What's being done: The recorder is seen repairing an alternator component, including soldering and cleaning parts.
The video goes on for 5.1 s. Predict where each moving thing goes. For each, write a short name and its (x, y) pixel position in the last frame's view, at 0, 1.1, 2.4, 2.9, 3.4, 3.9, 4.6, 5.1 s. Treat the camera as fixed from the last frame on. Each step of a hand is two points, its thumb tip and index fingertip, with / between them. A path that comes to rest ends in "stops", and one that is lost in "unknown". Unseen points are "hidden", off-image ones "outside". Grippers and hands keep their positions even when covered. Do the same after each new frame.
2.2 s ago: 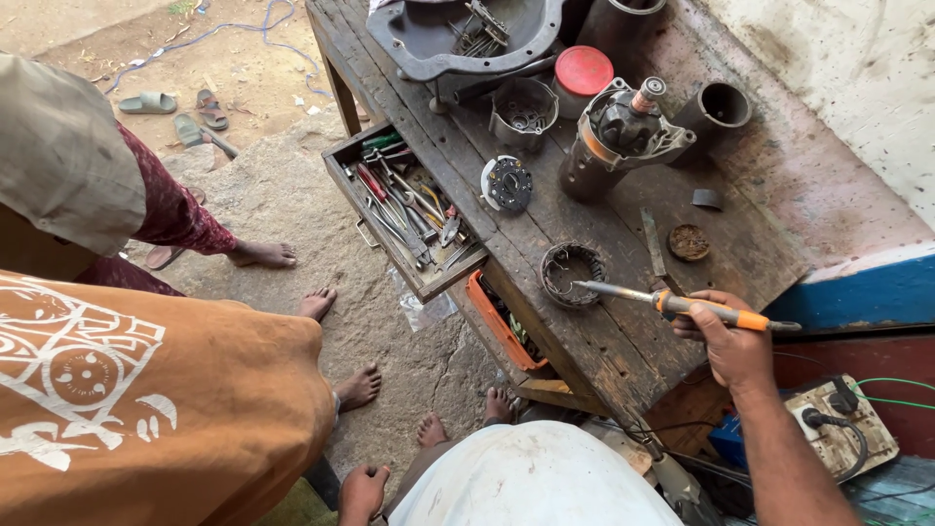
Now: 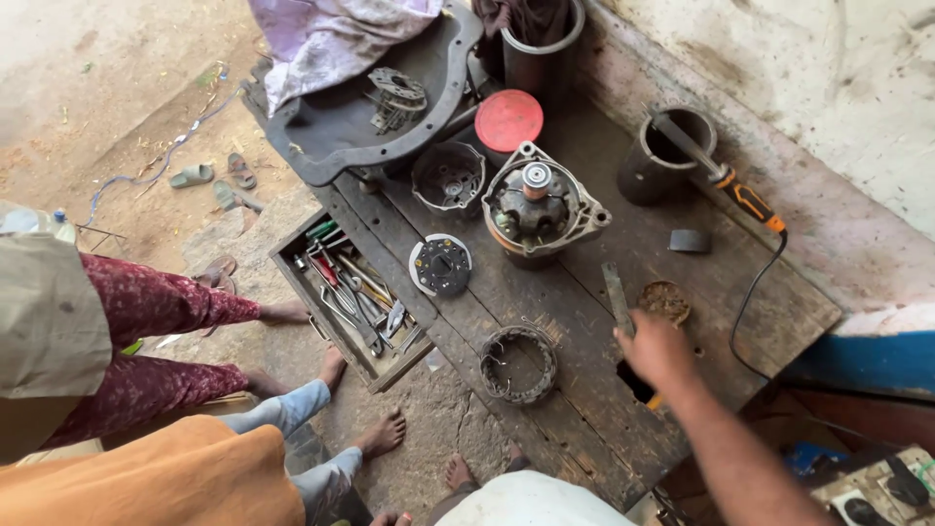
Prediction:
orange and black soldering iron: (726, 180) (690, 270) (686, 174) stops
flat hacksaw blade piece: (618, 301) (618, 301) (610, 316) (599, 332) (533, 357) (520, 371) (492, 380) (495, 371)
alternator stator ring with windings: (519, 365) (519, 365) (519, 365) (519, 365) (513, 384) (512, 383) (513, 389) (508, 392)
left hand: (408, 502)/(400, 508) (416, 494)/(411, 498) (434, 487)/(426, 487) (487, 438)/(481, 416) (499, 426)/(495, 418) stops
right hand: (612, 333)/(634, 314) (704, 290)/(712, 264) (606, 353)/(626, 335) (597, 377)/(598, 366) (515, 397)/(518, 387) (513, 392)/(519, 382) (491, 396)/(491, 382) (493, 393)/(499, 381)

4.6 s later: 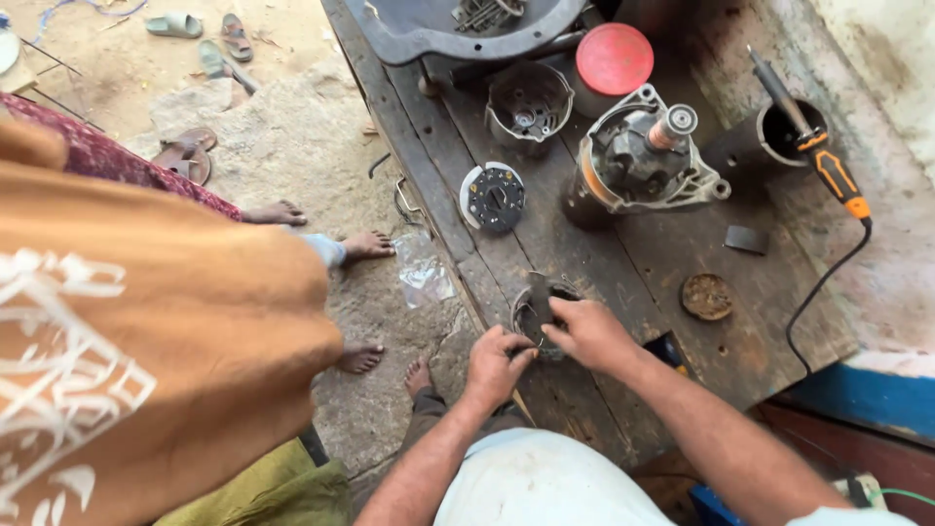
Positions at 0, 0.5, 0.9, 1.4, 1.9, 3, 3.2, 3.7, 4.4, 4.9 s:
flat hacksaw blade piece: (542, 302) (542, 297) (614, 305) (612, 315) (612, 292) (601, 331) (606, 320) (590, 314) (582, 316) (574, 316)
alternator stator ring with windings: (548, 320) (542, 321) (549, 314) (551, 317) (551, 314) (570, 322) (571, 318) (559, 318) stops
left hand: (532, 352)/(528, 343) (531, 351)/(526, 344) (531, 347)/(526, 339) (533, 348)/(528, 340) (516, 324)/(494, 315) (582, 366)/(544, 286) (582, 365)/(549, 286) (570, 361)/(537, 287) (568, 357)/(536, 283) (558, 353)/(530, 280)
right hand: (543, 317)/(545, 303) (538, 316)/(546, 306) (568, 321)/(571, 325) (571, 323)/(569, 322) (588, 315)/(587, 313) (593, 346)/(599, 339) (597, 342)/(604, 336) (585, 334)/(593, 329) (578, 334)/(590, 334) (577, 332)/(590, 333)

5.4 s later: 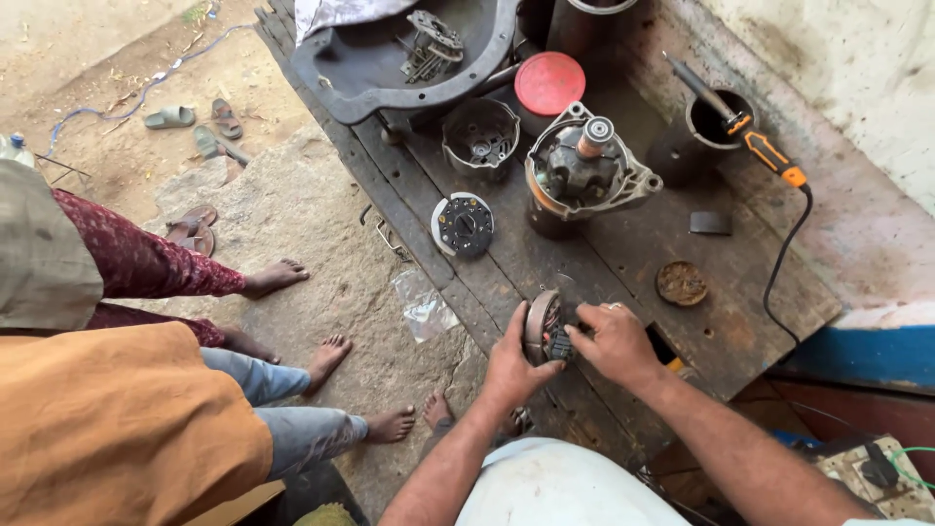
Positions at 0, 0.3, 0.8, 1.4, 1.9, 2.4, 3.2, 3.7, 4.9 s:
flat hacksaw blade piece: (567, 307) (568, 320) (596, 305) (548, 319) (576, 310) (584, 318) (556, 328) (569, 318) (542, 291)
alternator stator ring with windings: (549, 327) (549, 323) (541, 327) (528, 325) (528, 325) (540, 335) (538, 336) (536, 336) (533, 348)
left hand: (560, 367)/(521, 300) (562, 362)/(522, 297) (540, 360)/(500, 304) (515, 357)/(499, 330) (511, 351)/(507, 344) (512, 336)/(513, 322) (521, 351)/(518, 344) (521, 350)/(518, 342) (521, 358)/(519, 348)
right hand: (564, 335)/(578, 329) (570, 337)/(576, 333) (574, 327)/(574, 326) (541, 341)/(543, 332) (540, 323)/(544, 318) (569, 328)/(572, 327) (541, 334)/(553, 327) (546, 338)/(555, 334) (537, 327)/(548, 311)

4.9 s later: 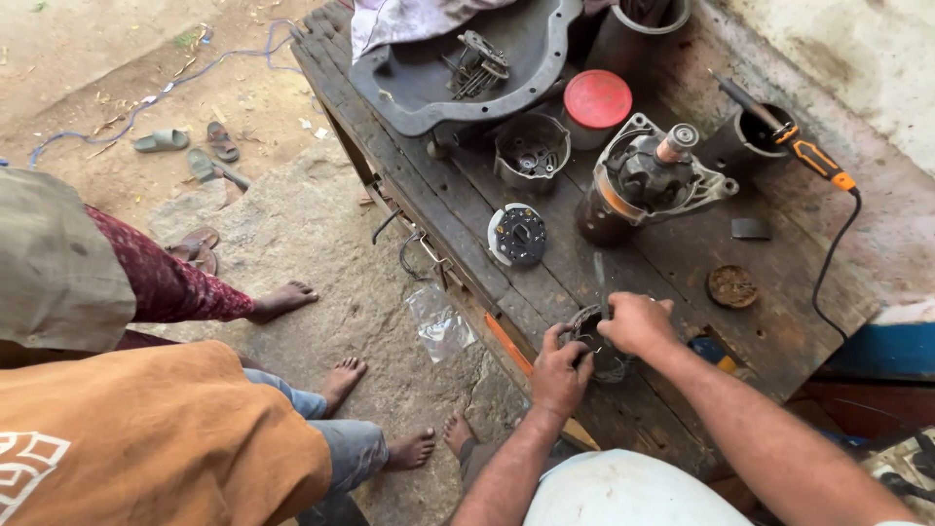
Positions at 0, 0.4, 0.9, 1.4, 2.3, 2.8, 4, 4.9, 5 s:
flat hacksaw blade piece: (600, 289) (653, 336) (641, 352) (638, 307) (631, 348) (671, 318) (605, 299) (628, 340) (629, 341)
left hand: (588, 355)/(585, 346) (591, 352)/(585, 344) (590, 348)/(585, 341) (587, 345)/(583, 341) (587, 345)/(582, 339) (592, 346)/(586, 338) (596, 349)/(590, 340) (578, 332)/(575, 327) (576, 332)/(572, 328)
right hand: (599, 325)/(606, 310) (625, 348)/(641, 350) (613, 339)/(617, 339) (614, 327)/(620, 323) (613, 350)/(619, 344) (633, 323)/(638, 327) (603, 330)/(604, 328) (608, 340)/(596, 328) (616, 342)/(599, 329)

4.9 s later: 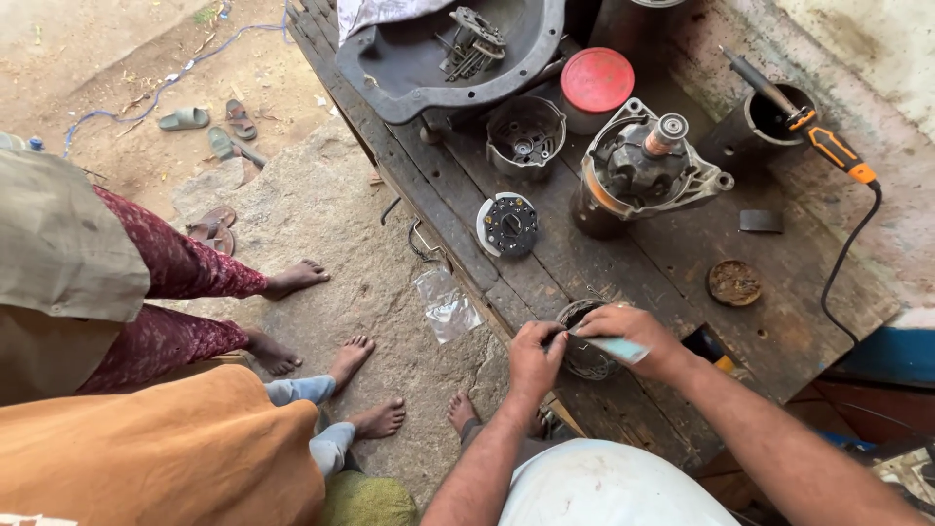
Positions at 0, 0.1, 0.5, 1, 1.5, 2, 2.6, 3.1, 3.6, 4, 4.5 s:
flat hacksaw blade piece: (611, 345) (612, 345) (614, 340) (602, 368) (636, 309) (623, 342) (601, 384) (627, 318) (609, 324) (605, 335) (599, 332)
right hand: (591, 343)/(579, 331) (599, 345)/(582, 332) (598, 344)/(584, 336) (599, 346)/(585, 339) (605, 328)/(601, 323) (602, 345)/(598, 334) (597, 357)/(593, 353) (602, 328)/(600, 324) (594, 332)/(591, 323) stops

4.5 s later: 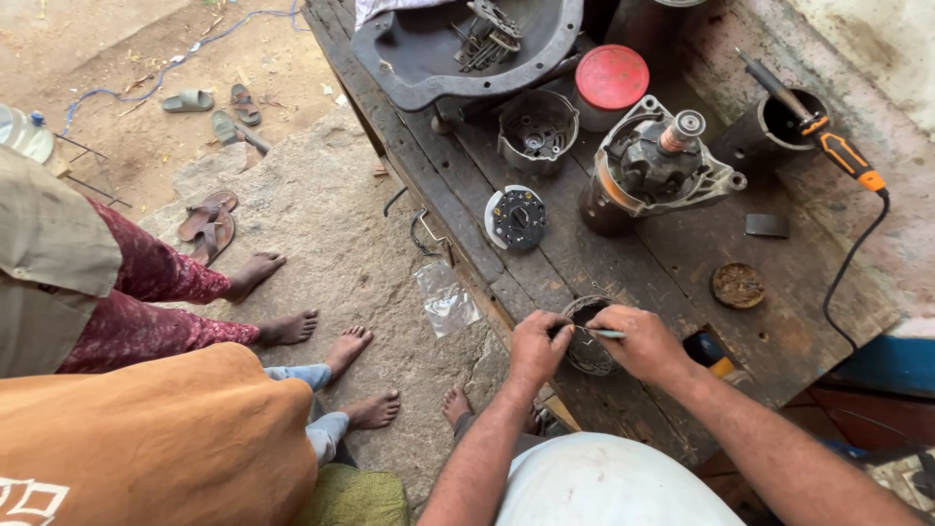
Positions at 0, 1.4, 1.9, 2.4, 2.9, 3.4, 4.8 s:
flat hacksaw blade piece: (603, 333) (628, 356) (624, 355) (635, 331) (642, 324) (639, 329) (704, 334)
alternator stator ring with windings: (595, 335) (595, 334) (597, 333) (598, 330) (598, 330) (597, 332) (616, 327)
left hand: (568, 328)/(565, 323) (570, 327)/(567, 322) (570, 328)/(568, 321) (570, 326)/(567, 320) (568, 325)/(565, 320) (567, 330)/(564, 324) (606, 338)/(566, 305)
right hand: (594, 336)/(591, 325) (615, 355)/(601, 340) (608, 352)/(592, 341) (608, 337)/(603, 327) (611, 320)/(605, 323) (616, 332)/(609, 322) (678, 337)/(675, 323)

